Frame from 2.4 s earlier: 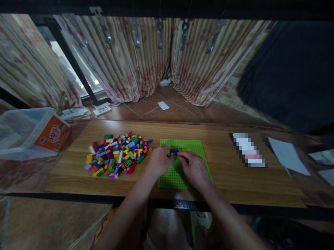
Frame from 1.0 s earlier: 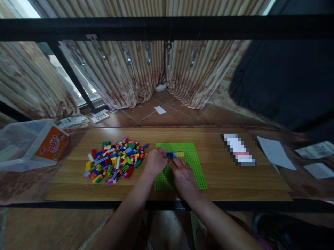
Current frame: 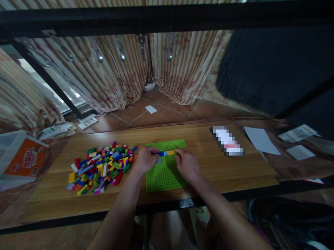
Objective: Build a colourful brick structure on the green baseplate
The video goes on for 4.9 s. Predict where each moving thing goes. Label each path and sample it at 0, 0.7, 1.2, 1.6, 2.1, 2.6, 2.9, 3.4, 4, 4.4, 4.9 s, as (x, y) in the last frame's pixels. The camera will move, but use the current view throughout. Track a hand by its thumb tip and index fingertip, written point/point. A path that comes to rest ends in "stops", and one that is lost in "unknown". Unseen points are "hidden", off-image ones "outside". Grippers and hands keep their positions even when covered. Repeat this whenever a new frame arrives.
dark green brick: (126, 168) (126, 168) (126, 168) (126, 168) (126, 168) (126, 168) (127, 168) (149, 164) (159, 166) stops
left hand: (157, 156)/(161, 153) (156, 157)/(160, 154) (157, 163)/(160, 156) (157, 164)/(161, 158) (141, 160)/(144, 162) (119, 174)/(121, 169) (124, 172)/(125, 169) (146, 167)/(148, 170) (156, 163)/(157, 169) (153, 168)/(155, 172) (155, 169)/(158, 173)
right hand: (177, 155)/(173, 152) (176, 156)/(172, 154) (178, 156)/(174, 153) (176, 157)/(173, 153) (177, 153)/(175, 151) (177, 151)/(176, 149) (174, 152)/(173, 151) (163, 161)/(158, 158) (160, 171)/(155, 163) (163, 174)/(155, 164) (163, 173)/(158, 161)

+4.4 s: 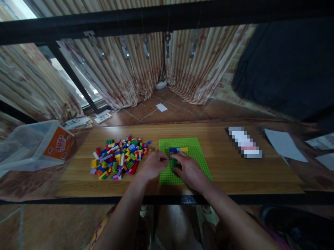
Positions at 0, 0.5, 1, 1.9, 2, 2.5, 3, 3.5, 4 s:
right hand: (176, 169)/(169, 158) (176, 168)/(171, 156) (176, 167)/(172, 156) (178, 162)/(173, 155) (177, 162)/(173, 155) (177, 161)/(173, 155) (181, 157)/(178, 155) (177, 165)/(175, 167) (177, 165)/(175, 167)

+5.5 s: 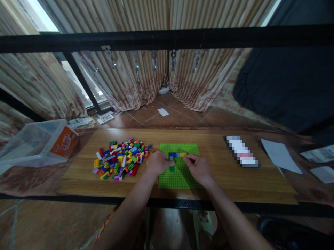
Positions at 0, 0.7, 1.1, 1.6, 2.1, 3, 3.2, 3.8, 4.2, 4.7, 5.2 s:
small light blue brick: hidden hidden hidden hidden (169, 155) (154, 171) (149, 171) (144, 165) stops
left hand: (172, 164)/(167, 164) (163, 155)/(162, 158) (135, 151)/(138, 146) (135, 150)/(138, 145) (167, 154)/(170, 157) (121, 151)/(123, 149) (104, 161)/(108, 155) (111, 161)/(113, 160) (128, 159)/(132, 158) (126, 158)/(132, 157) (88, 174)/(91, 169)
right hand: (185, 157)/(182, 162) (180, 159)/(180, 162) (180, 161)/(178, 163) (183, 155)/(182, 158) (187, 153)/(184, 155) (155, 173)/(152, 172) (150, 173)/(146, 173) (144, 168)/(142, 161) (144, 169)/(143, 162) (144, 169)/(143, 163) (146, 171)/(144, 166)

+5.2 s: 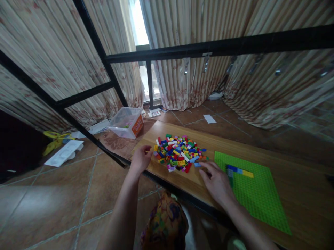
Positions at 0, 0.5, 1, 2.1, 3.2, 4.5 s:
yellow brick: (156, 148) (156, 148) (156, 148) (153, 143) (242, 179) (236, 185)
left hand: (153, 152)/(154, 148) (156, 156)/(158, 152) (156, 157)/(157, 153) (156, 146)/(155, 142) (223, 169)/(224, 169) (234, 180)/(223, 167)
right hand: (202, 170)/(198, 164) (208, 171)/(203, 167) (208, 173)/(202, 167) (206, 173)/(199, 169) (244, 184)/(238, 181) (238, 185)/(232, 183)

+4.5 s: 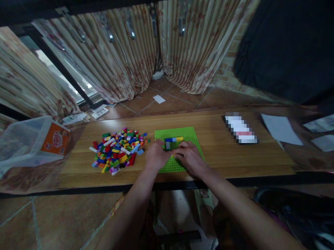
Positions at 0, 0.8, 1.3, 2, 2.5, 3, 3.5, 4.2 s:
left hand: (172, 152)/(163, 145) (166, 147)/(165, 144) (192, 173)/(180, 153) (193, 172)/(180, 153) (192, 169)/(181, 153) (170, 152)/(169, 146) (132, 137)/(127, 133) (175, 147)/(174, 133)
right hand: (174, 155)/(171, 155) (191, 138)/(186, 138) (185, 141)/(179, 142) (175, 153)/(173, 162) (175, 153)/(171, 157) (174, 148)/(172, 149) (173, 147)/(171, 149) (180, 142)/(177, 140)

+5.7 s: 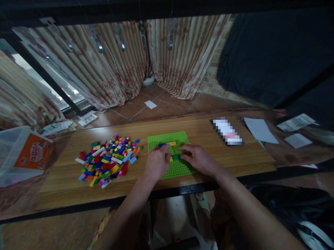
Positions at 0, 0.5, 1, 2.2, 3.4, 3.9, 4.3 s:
left hand: (168, 155)/(172, 147) (172, 157)/(174, 148) (171, 157)/(176, 149) (175, 166)/(176, 158) (178, 163)/(180, 158) (181, 166)/(180, 158) (178, 164)/(179, 160)
right hand: (182, 156)/(177, 152) (179, 158)/(176, 159) (179, 158)/(176, 160) (178, 158)/(176, 162) (185, 147)/(181, 149) (181, 154)/(179, 158) (181, 152)/(179, 157)

